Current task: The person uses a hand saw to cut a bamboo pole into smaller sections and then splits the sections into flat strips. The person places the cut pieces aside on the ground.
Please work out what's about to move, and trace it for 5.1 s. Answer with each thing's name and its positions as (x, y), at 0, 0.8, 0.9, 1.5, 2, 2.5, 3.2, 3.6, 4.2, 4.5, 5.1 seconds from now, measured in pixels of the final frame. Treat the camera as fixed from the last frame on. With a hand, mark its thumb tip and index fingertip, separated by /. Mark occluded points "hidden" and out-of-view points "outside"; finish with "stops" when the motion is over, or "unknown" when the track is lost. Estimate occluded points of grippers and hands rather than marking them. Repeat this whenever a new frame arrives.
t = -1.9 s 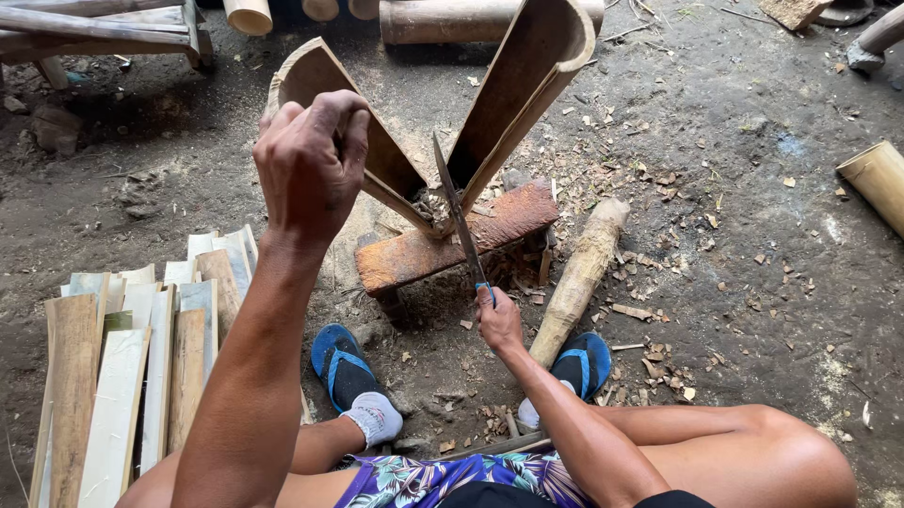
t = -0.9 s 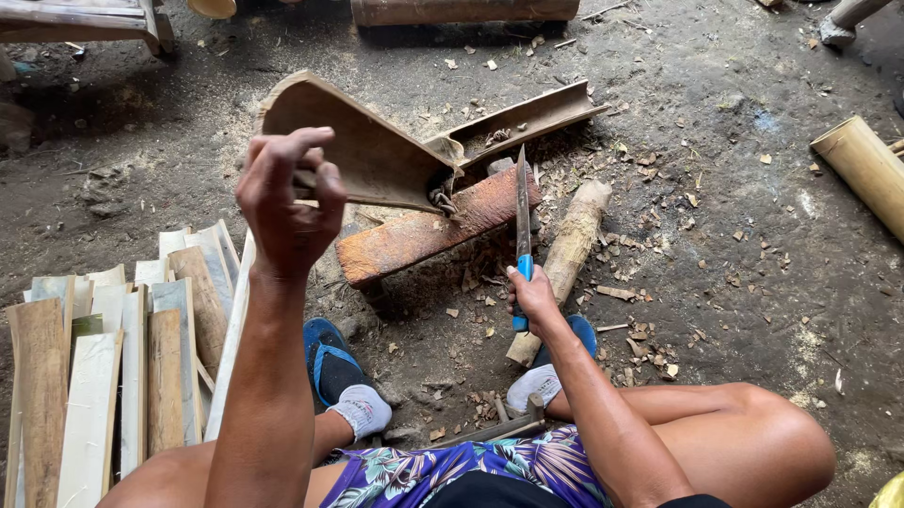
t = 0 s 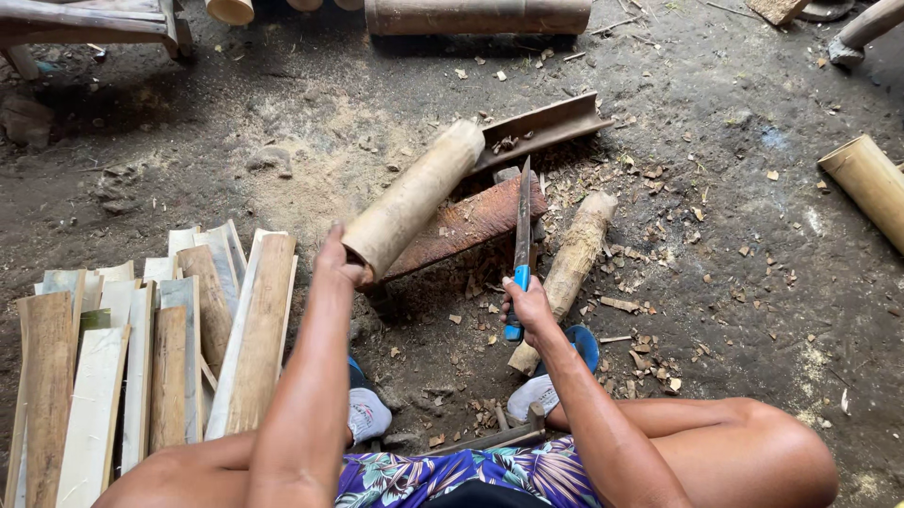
machete with blue handle: (523, 250) (523, 250) (523, 246) (520, 256) (522, 250) (522, 220) (477, 178) (456, 183) (554, 135) (516, 119) (472, 156)
split bamboo half: (414, 200) (415, 201) (423, 208) (341, 119) (377, 185) (411, 152) (456, 220) (454, 219) (482, 172) (468, 199) (454, 204)
left hand: (337, 224)/(358, 222) (433, 247)/(440, 218) (435, 264)/(450, 232) (291, 171)/(282, 160) (341, 218)/(339, 217) (427, 97)/(414, 105) (473, 254)/(414, 209) (472, 254)/(414, 213) (481, 229)/(431, 197) (430, 213)/(356, 163) (432, 48)/(396, 84)
right hand: (504, 280)/(512, 283) (504, 280)/(511, 283) (505, 278)/(511, 280) (502, 288)/(506, 288) (502, 288)/(506, 288) (514, 262)/(527, 240) (501, 314)/(516, 256) (489, 319)/(501, 258) (567, 273)/(576, 267) (541, 213)/(545, 216) (518, 219)/(541, 232)

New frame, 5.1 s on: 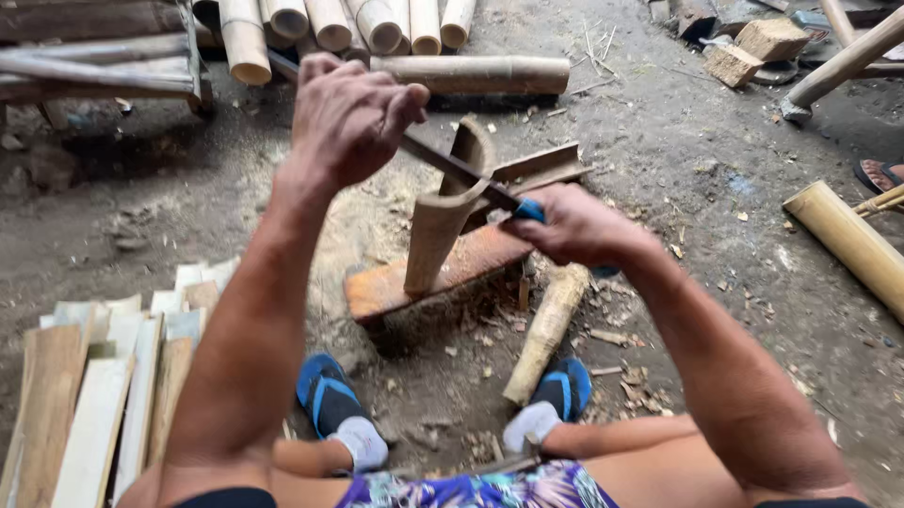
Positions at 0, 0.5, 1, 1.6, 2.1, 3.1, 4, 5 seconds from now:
machete with blue handle: (459, 172) (447, 134) (448, 170) (440, 212) (423, 203) (425, 260) (503, 300) (504, 288)
split bamboo half: (445, 212) (453, 188) (443, 203) (429, 178) (415, 186) (381, 170) (389, 163) (440, 201)
left hand: (427, 88)/(398, 117) (399, 93)/(394, 104) (395, 155)/(398, 141) (429, 150)/(396, 139) (436, 119)/(402, 118) (379, 107)/(352, 126) (356, 88)/(327, 106) (461, 144)/(424, 100)
right hand: (499, 224)/(518, 236) (512, 166)/(542, 177) (496, 219)/(511, 230) (446, 250)/(456, 253) (444, 248)/(447, 252) (414, 282)/(427, 271) (519, 335)/(528, 338) (525, 335)/(530, 308)

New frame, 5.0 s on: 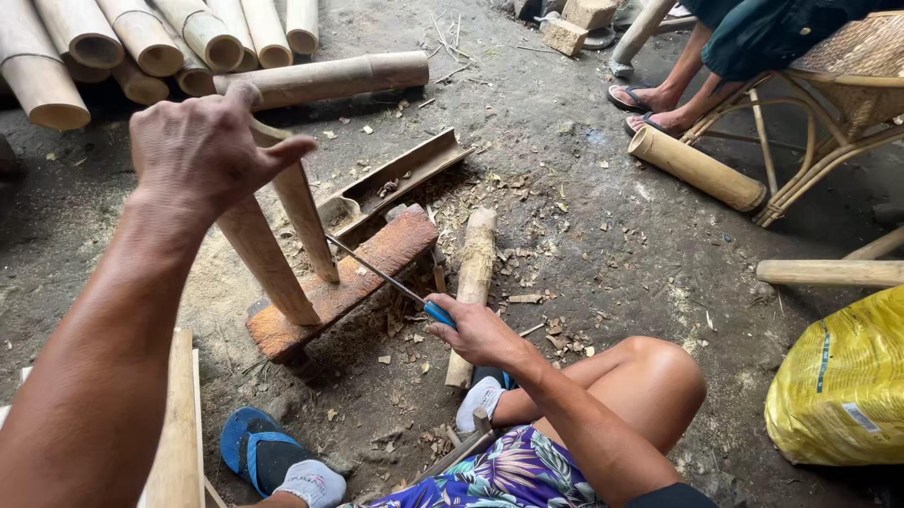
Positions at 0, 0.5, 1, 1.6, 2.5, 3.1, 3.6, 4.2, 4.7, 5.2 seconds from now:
machete with blue handle: (398, 285) (406, 292) (428, 270) (394, 274) (227, 403) (250, 353) (382, 231) (424, 229) (401, 215) (367, 252)
split bamboo half: (275, 226) (264, 200) (260, 217) (282, 241) (113, 423) outside (140, 488) stops
split bamboo half with node: (391, 181) (391, 181) (391, 181) (391, 181) (391, 181) (391, 181) (391, 181) (384, 171) (319, 170) (319, 229)
left hand: (302, 152)/(245, 110) (262, 98)/(259, 56) (262, 106)/(262, 68) (363, 209)/(321, 131) (157, 263)/(123, 228) (132, 352)/(98, 320) (327, 254)/(318, 243) (355, 205)/(352, 222) (287, 223)/(299, 262) (288, 282)/(293, 322)
right hand: (430, 325)/(429, 296) (450, 333)/(443, 306) (453, 314)/(453, 299) (420, 320)/(416, 274) (279, 425)/(232, 388) (294, 393)/(287, 358) (386, 281)/(396, 262) (412, 276)/(415, 273) (405, 277)/(410, 269) (399, 304)/(407, 298)

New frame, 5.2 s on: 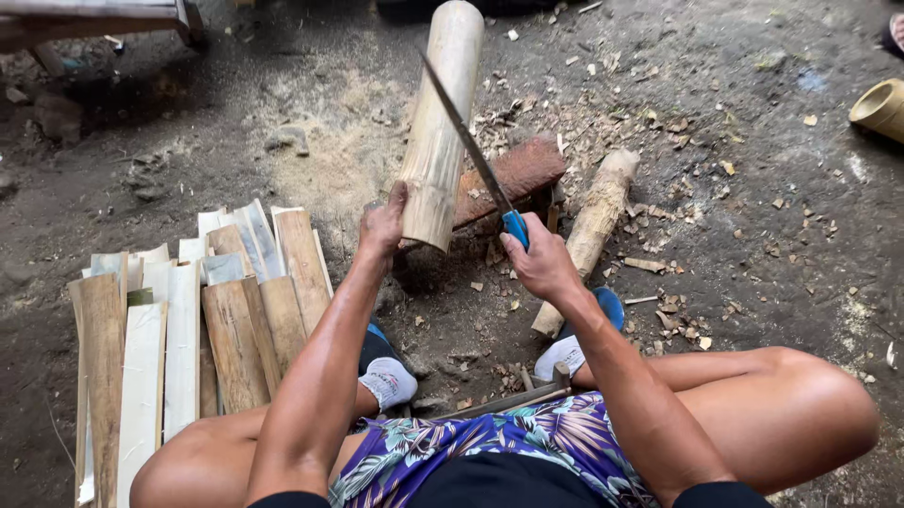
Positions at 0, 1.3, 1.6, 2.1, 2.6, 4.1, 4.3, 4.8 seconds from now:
machete with blue handle: (484, 171) (550, 148) (445, 150) (436, 153) (553, 64) (463, 190) (448, 169) (457, 203)
split bamboo half with node: (442, 127) (426, 157) (445, 184) (449, 186) (509, 155) (446, 126) (438, 121) (440, 120)
left hand: (398, 185)/(395, 227) (447, 195)/(395, 162) (459, 222)/(415, 171) (463, 218)/(419, 176) (474, 180)/(414, 109) (458, 64)/(428, 65) (466, 36)/(433, 53) (476, 79)/(424, 93)
right hand: (504, 236)/(513, 231) (532, 240)/(556, 212) (496, 269)/(500, 218) (488, 264)/(493, 217) (574, 163)/(592, 161) (460, 224)/(467, 221) (434, 215)/(441, 217) (473, 235)/(484, 228)

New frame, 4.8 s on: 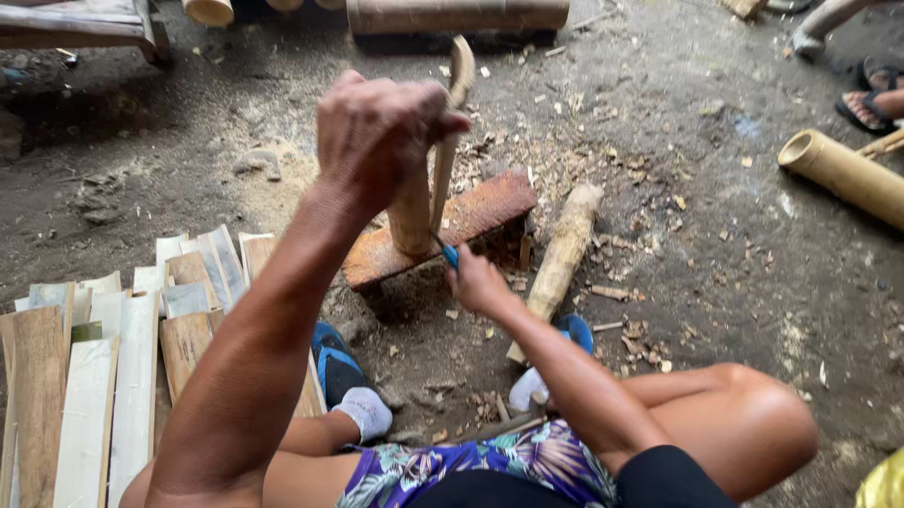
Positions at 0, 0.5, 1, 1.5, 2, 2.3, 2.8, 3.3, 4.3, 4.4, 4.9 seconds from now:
machete with blue handle: (435, 237) (420, 237) (443, 265) (311, 266) (163, 376) (280, 310) (503, 199) (765, 248) (771, 271) (753, 283) (723, 269)
split bamboo half with node: (425, 162) (393, 164) (371, 176) outside outside (92, 411) (210, 338) stops
short yellowish bamboo tube: (852, 178) (852, 178) (852, 178) hidden hidden hidden hidden hidden (825, 189) (788, 192) (733, 256)
left hand: (463, 128)/(412, 138) (394, 115)/(374, 112) (387, 118)/(353, 138) (104, 122)/(97, 144) (7, 228)/outside (145, 250)/(116, 235) (415, 206)/(412, 187) (576, 266)/(575, 262) (622, 263)/(617, 252) (617, 262)/(600, 238) (575, 288)/(551, 263)
right hand: (451, 268)/(461, 261) (428, 272)/(436, 267) (459, 308)/(470, 308) (353, 306)/(354, 278) (228, 399)/(216, 365) (324, 350)/(324, 320) (516, 232)/(521, 235) (751, 266)/(769, 269) (782, 324)/(798, 319) (775, 342)/(786, 327) (731, 309)/(737, 291)

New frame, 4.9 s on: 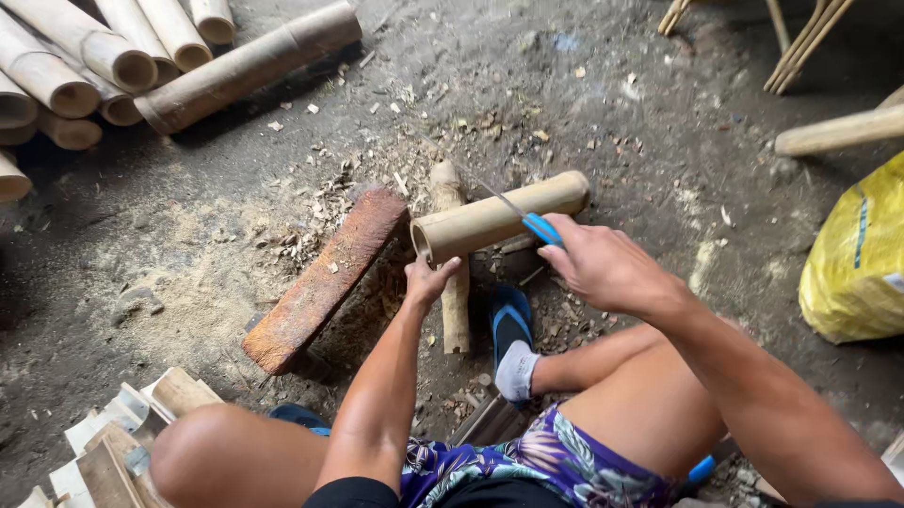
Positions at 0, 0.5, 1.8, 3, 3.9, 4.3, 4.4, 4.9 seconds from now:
machete with blue handle: (521, 213) (427, 152) (300, 304) (290, 295) (210, 291) (214, 302) (288, 315) (315, 281)
short yellowish bamboo tube: (500, 216) (96, 452) outside outside outside hidden outside hidden
left hand: (453, 259)/(423, 244) (260, 236)/(235, 260) outside outside outside outside outside outside
right hand: (544, 252)/(546, 225) (459, 235)/(467, 199) (322, 341)/(331, 321) (301, 309)/(309, 299) (316, 336)/(318, 324) (307, 343)/(314, 331) (312, 340)/(319, 330) (352, 323)/(364, 317)

